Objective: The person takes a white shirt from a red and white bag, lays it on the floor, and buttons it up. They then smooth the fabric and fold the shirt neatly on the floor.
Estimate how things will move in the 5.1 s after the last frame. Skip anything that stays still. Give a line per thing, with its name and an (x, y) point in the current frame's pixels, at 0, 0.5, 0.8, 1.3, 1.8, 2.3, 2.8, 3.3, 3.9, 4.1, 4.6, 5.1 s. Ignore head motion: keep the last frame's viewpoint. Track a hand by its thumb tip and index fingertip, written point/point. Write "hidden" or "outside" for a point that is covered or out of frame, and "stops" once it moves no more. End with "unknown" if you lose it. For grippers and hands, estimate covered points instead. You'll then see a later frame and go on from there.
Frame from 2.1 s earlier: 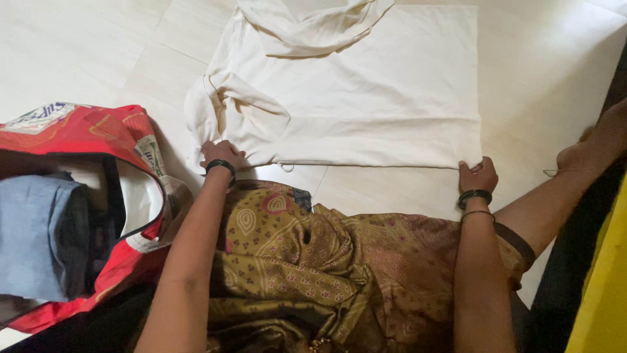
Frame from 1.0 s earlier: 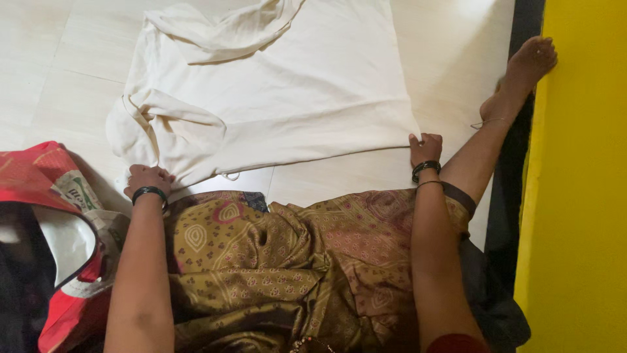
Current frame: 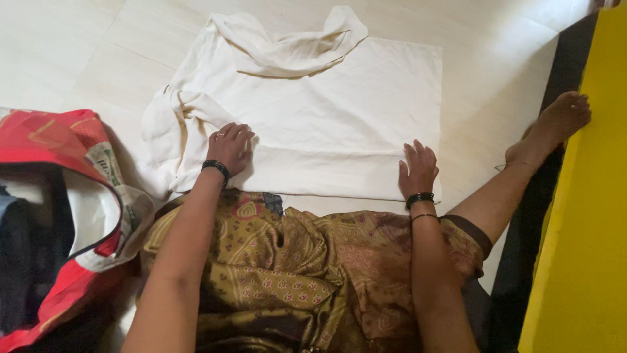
white long-sleeved shirt: (309, 114) (307, 99) (308, 102) (308, 105) (300, 103) (297, 99) (288, 108) (287, 106) (291, 104) stops
left hand: (247, 152)/(252, 136) (246, 136)/(247, 132) (258, 128)/(256, 113) (330, 169)/(330, 144) (271, 154)/(261, 130) stops
right hand: (402, 165)/(406, 147) (412, 149)/(411, 144) (405, 142)/(414, 129) (336, 167)/(344, 143) (392, 155)/(408, 136) (308, 176)/(313, 150) (365, 159)/(385, 141) (400, 153)/(417, 136) (377, 153)/(392, 134) (402, 152)/(424, 139) (353, 159)/(365, 137) (348, 157)/(365, 136)

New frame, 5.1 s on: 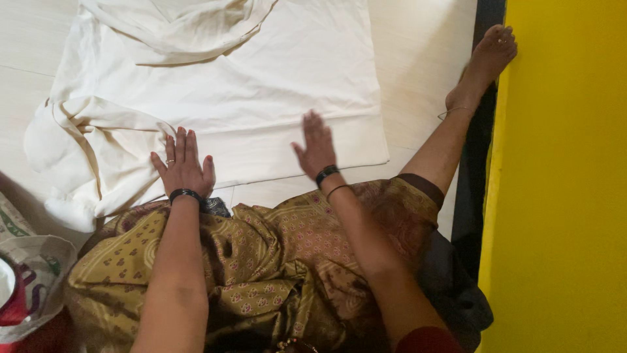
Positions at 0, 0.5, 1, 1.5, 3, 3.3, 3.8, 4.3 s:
white long-sleeved shirt: (218, 90) (229, 101) (228, 92) (235, 95) (225, 96) (220, 95) (222, 91) (222, 90)
left hand: (208, 159)/(189, 132) (219, 153)/(195, 131) (324, 158)/(320, 132) (187, 152)/(157, 132) (210, 169)/(191, 134) (212, 172)/(187, 134) stops
right hand: (294, 143)/(307, 117) (341, 134)/(357, 111) (341, 134)/(358, 111) (342, 135)/(358, 113) (251, 161)/(254, 132) (338, 134)/(350, 110) (244, 164)/(248, 135) (343, 127)/(361, 106)

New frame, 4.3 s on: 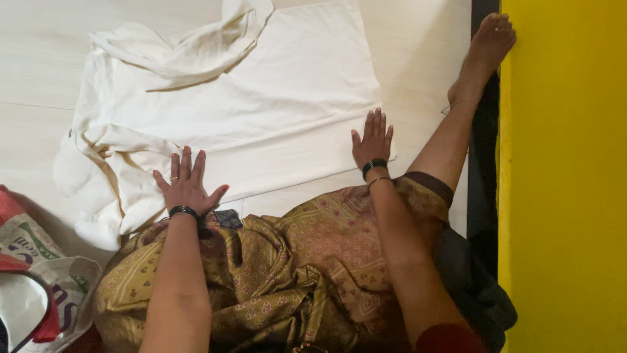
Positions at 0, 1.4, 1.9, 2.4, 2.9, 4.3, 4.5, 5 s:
white long-sleeved shirt: (230, 108) (233, 109) (235, 113) (246, 114) (251, 109) (221, 125) (231, 120) (242, 108)
left hand: (227, 187)/(201, 152) (223, 169)/(215, 145) (207, 166)/(186, 145) (125, 168)/(103, 163) (30, 164)/(42, 161) (118, 188)/(168, 193) (116, 192)/(161, 193) (150, 184)/(159, 189)
right hand: (350, 133)/(366, 111) (345, 134)/(354, 111) (347, 138)/(361, 118) (337, 146)/(349, 124) (338, 145)/(349, 124) (284, 92)/(250, 73) (351, 140)/(329, 137) (361, 148)/(369, 144)

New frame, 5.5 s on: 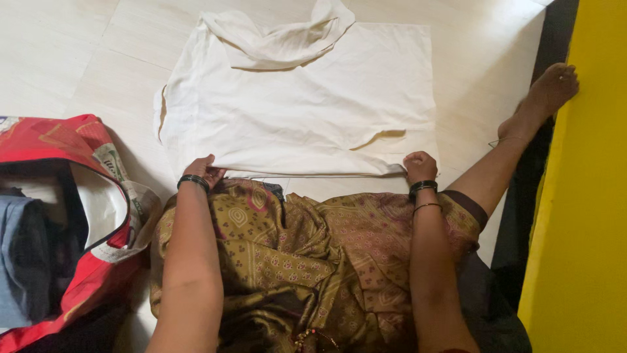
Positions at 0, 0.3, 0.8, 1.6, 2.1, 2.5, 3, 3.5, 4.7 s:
left hand: (213, 153)/(213, 159) (212, 152)/(214, 158) (213, 153)/(217, 159) (213, 155)/(212, 159) (222, 161)/(217, 166) (189, 142)/(187, 156) (298, 164)/(291, 135) (202, 159)/(184, 125) (256, 143)/(257, 116)
right hand: (404, 159)/(407, 159) (407, 152)/(406, 161) (392, 171)/(395, 165) (402, 155)/(418, 139) (407, 162)/(416, 149) (419, 158)/(430, 138) (311, 150)/(317, 128) (321, 151)/(333, 129) (252, 149)/(261, 123)

